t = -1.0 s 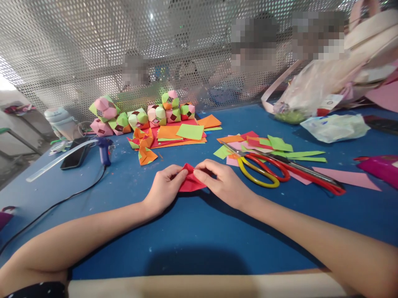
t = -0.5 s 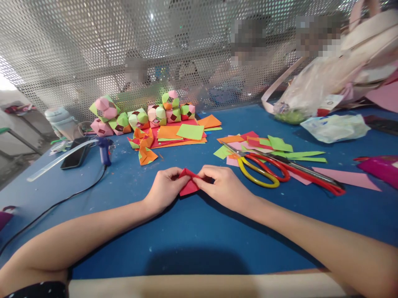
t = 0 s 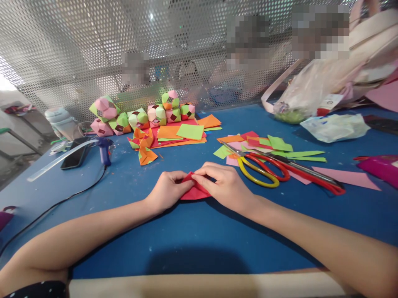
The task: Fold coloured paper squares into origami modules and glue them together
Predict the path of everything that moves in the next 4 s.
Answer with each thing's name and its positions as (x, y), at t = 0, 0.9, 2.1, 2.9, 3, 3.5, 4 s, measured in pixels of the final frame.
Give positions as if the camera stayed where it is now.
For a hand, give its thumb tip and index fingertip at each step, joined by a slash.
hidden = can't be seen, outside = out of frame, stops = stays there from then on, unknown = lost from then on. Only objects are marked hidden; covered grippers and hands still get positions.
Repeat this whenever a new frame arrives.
red folded paper: (193, 189) (192, 188) (190, 181) (192, 174) (192, 175) (197, 182) (199, 186)
left hand: (195, 181)/(195, 189) (194, 182)/(192, 186) (190, 177)/(186, 179) (186, 167)/(192, 164) (187, 167)/(191, 165) (194, 173)/(197, 178) (196, 177)/(197, 182)
right hand: (196, 176)/(194, 182) (198, 178)/(197, 186) (199, 173)/(196, 179) (204, 168)/(198, 173) (203, 168)/(201, 176) (202, 169)/(203, 180) (200, 170)/(199, 178)

